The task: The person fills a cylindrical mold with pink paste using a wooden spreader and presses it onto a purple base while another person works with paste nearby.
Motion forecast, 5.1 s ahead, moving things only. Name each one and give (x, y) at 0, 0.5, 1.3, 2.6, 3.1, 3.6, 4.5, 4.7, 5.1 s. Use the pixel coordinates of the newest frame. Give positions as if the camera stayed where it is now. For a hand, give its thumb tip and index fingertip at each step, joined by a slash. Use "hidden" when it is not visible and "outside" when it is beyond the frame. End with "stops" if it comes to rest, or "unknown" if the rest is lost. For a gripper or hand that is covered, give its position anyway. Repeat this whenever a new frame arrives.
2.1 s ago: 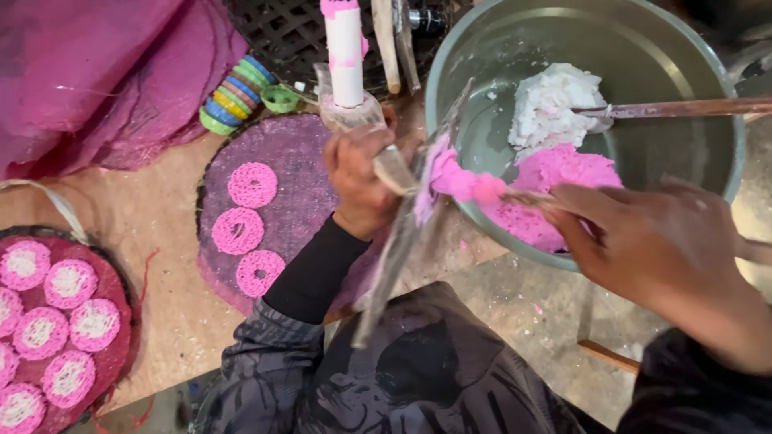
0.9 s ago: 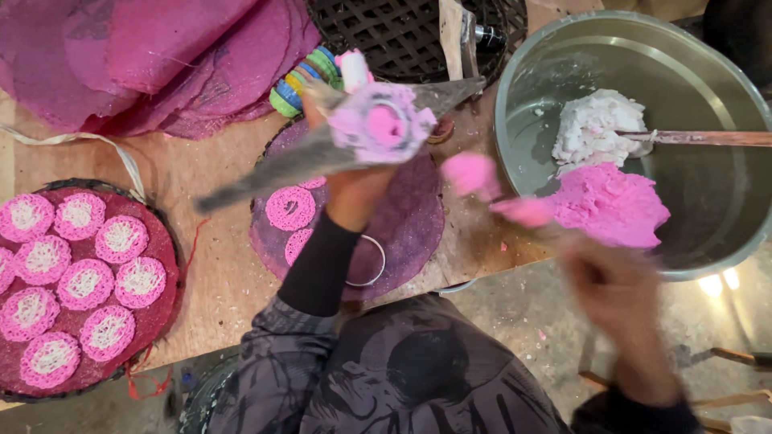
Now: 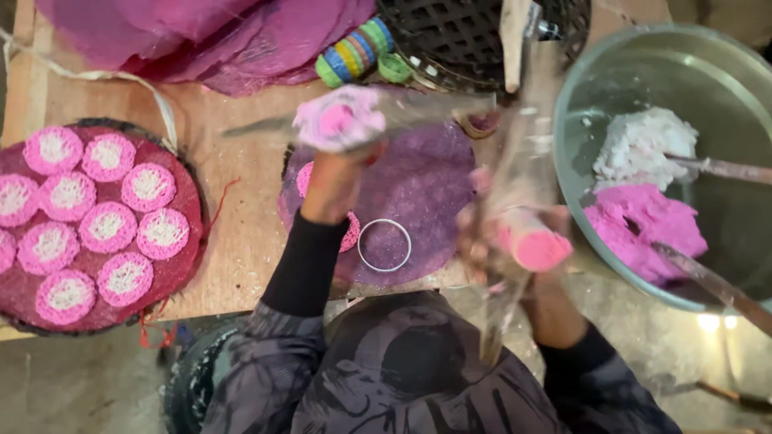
wooden-handled press mold with red cylinder: (340, 121) (396, 230) (437, 171) (346, 204) (326, 214) (352, 221) (335, 218) (342, 191) (303, 214)
wooden-handled plunger with white piston: (516, 223) (482, 215) (483, 169) (377, 170) (348, 191) (360, 195) (340, 194) (372, 169) (319, 175)
left hand: (386, 136)/(380, 120) (423, 260)/(411, 223) (320, 259)/(297, 253) (178, 164)/(241, 146) (181, 167)/(225, 177) (215, 173)/(246, 188) (203, 167)/(232, 180) (186, 185)/(245, 134) (341, 200)/(319, 166)
right hand: (566, 215)/(491, 179) (461, 246)/(493, 167) (491, 213)/(439, 200) (450, 178)/(432, 193) (405, 196)/(399, 207) (418, 195)/(425, 214) (396, 201)/(428, 209) (404, 188)/(424, 199) (385, 189)/(369, 196)

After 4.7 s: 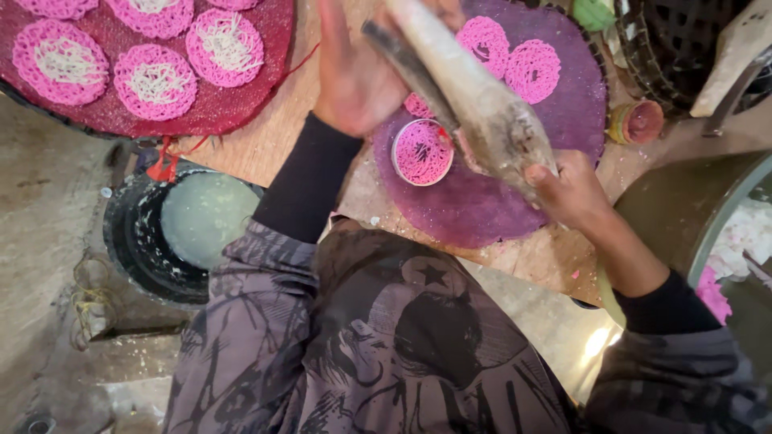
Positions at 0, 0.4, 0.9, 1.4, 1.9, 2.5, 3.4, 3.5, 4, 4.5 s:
wooden-handled press mold with red cylinder: (449, 127) (411, 137) (356, 116) (416, 83) (553, 212) (527, 214) (502, 119) (503, 113) (589, 133) (607, 91)
wooden-handled plunger with white piston: (497, 123) (456, 103) (374, 69) (417, 134) (634, 216) (724, 332) (600, 183) (620, 205) (611, 280) (634, 213)
thin white shaping ring: (423, 152) (423, 152) (455, 156) (466, 137) (477, 119) stops
left hand: (325, 34)/(423, 4) (463, 146)/(461, 92) (414, 117)/(389, 79) (454, 152)/(446, 116) (559, 200)/(577, 177) (521, 251)/(544, 216) (537, 145)/(540, 118) (534, 141)/(535, 111) (586, 163)/(607, 147) (611, 155)/(622, 139)
right hand: (527, 168)/(525, 184) (508, 157)/(476, 150) (433, 172)/(469, 117) (641, 162)/(678, 97) (719, 105)/(753, 73) (748, 303)/outside (694, 240)/(682, 217) (707, 254)/(716, 226) (610, 270)/(615, 276) (743, 291)/(754, 288)

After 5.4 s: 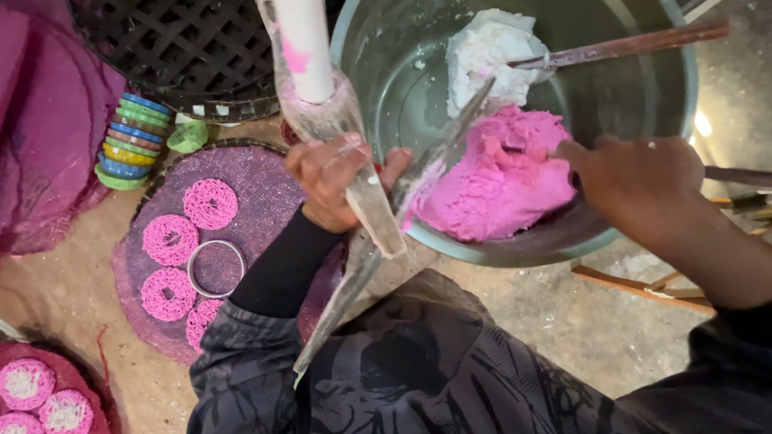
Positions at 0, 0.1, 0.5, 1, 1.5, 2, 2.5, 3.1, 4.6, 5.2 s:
wooden-handled press mold with red cylinder: (413, 199) (408, 201) (409, 195) (411, 208) (356, 240) (157, 259) (167, 243) (88, 319) (174, 300) (197, 294)
wooden-handled plunger with white piston: (320, 106) (330, 106) (333, 101) (335, 108) (231, 161) (39, 239) (44, 237) (277, 324) (192, 264) (197, 267)
wooden spreader for pink paste: (688, 170) (661, 155) (582, 199) (624, 264) (504, 284) (363, 238) (405, 219) (575, 143) stops
left hand: (403, 157)/(394, 163) (402, 150)/(407, 162) (412, 147)/(389, 153) (420, 157)/(401, 156) (341, 183)/(323, 185) (196, 237)/(150, 228) (154, 227)/(100, 240) (141, 262)/(119, 240) outside outside/(44, 329)
right hand: (589, 181)/(570, 160) (575, 166)/(548, 145) (525, 205)/(506, 187) (582, 275)/(564, 248) (475, 272)/(450, 242) (361, 270)/(347, 254) (405, 241)/(397, 221) (347, 259)/(335, 230) (301, 219)/(318, 218) (264, 245)/(287, 245)

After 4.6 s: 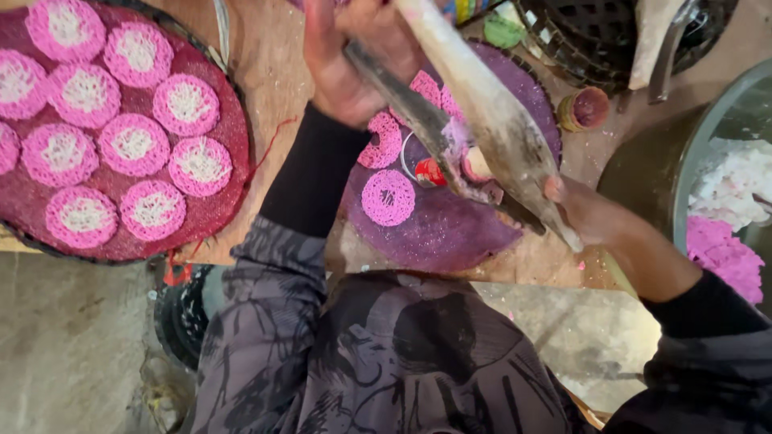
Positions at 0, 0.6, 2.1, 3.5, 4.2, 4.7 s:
wooden-handled press mold with red cylinder: (449, 151) (423, 156) (423, 149) (341, 140) (472, 221) (488, 237)
wooden-handled plunger with white piston: (507, 142) (451, 139) (456, 139) (348, 101) (531, 242) (637, 295)
thin white shaping ring: (426, 157) (426, 157) (426, 157) (452, 195) (435, 235) (435, 235)
left hand: (335, 48)/(433, 12) (316, 25)/(333, 66) (333, 35)/(346, 73) (395, 134)/(370, 102) (495, 228)/(507, 192) (463, 245)/(467, 226)
right hand: (562, 186)/(523, 190) (484, 171)/(478, 184) (487, 172)/(511, 186) (442, 222)/(478, 156) (655, 126)/(694, 53) (622, 252)/(662, 240)

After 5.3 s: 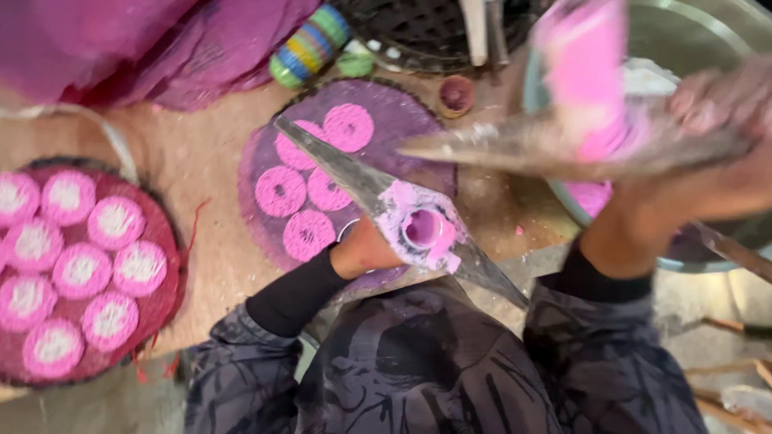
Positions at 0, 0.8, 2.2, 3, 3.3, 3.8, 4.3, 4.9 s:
wooden-handled press mold with red cylinder: (419, 227) (554, 163) (531, 148) (445, 119) (366, 102) (325, 139) (358, 196) (384, 235)
wooden-handled plunger with white piston: (591, 139) (539, 49) (481, 61) (401, 53) (394, 37) (430, 225) (489, 170) (415, 217)
wooden spreader for pink paste: (733, 251) (715, 243) (723, 219) (519, 196) (665, 205) (672, 218) stops
left hand: (445, 256)/(447, 209) (561, 112)/(531, 93) (523, 108)/(516, 82) (437, 81)/(400, 72) (398, 91)/(365, 68) (416, 130)/(395, 100) (387, 213)/(356, 180) (395, 252)/(366, 241)
right hand: (686, 102)/(681, 99) (671, 219)/(674, 217) (699, 224)/(676, 186) (528, 219)/(535, 199) (657, 218)/(660, 204) (492, 212)/(413, 210) (475, 183)/(463, 161) (426, 273)/(415, 191)

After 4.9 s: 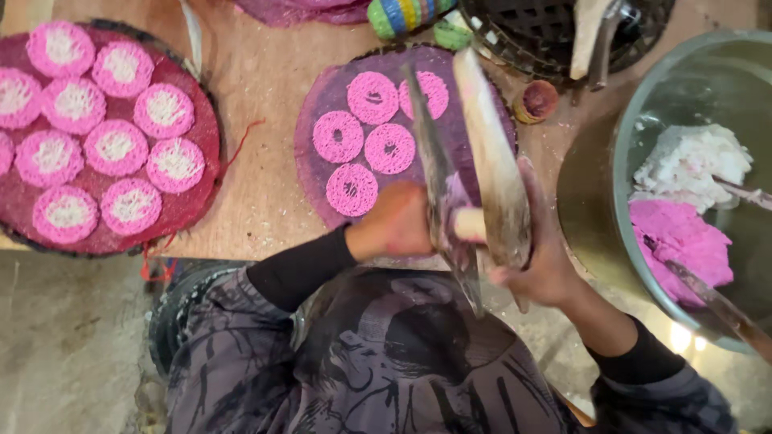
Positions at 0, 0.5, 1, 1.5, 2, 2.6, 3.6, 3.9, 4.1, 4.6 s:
wooden-handled press mold with red cylinder: (449, 217) (497, 158) (477, 159) (465, 167) (424, 156) (369, 172) (366, 179) (350, 179) (330, 180) (353, 150)
wooden-handled plunger with white piston: (501, 211) (562, 176) (536, 171) (516, 166) (470, 147) (403, 145) (389, 154) (367, 154) (356, 164) (398, 141)
left hand: (454, 237)/(427, 216) (332, 229)/(303, 222) (346, 219)/(319, 211) (352, 197)/(305, 149) (355, 177)/(279, 116) (195, 101)/(256, 96) (239, 107)/(266, 134) (202, 96)/(232, 124) (205, 105)/(232, 130) (184, 99)/(249, 82)
right hand: (496, 268)/(505, 185) (540, 238)/(485, 199) (520, 242)/(477, 204) (511, 245)/(489, 205) (490, 225)/(479, 182) (480, 158)/(473, 173) (444, 170)/(466, 190) (417, 176)/(446, 182) (412, 181)/(437, 193) (438, 165)/(457, 170)

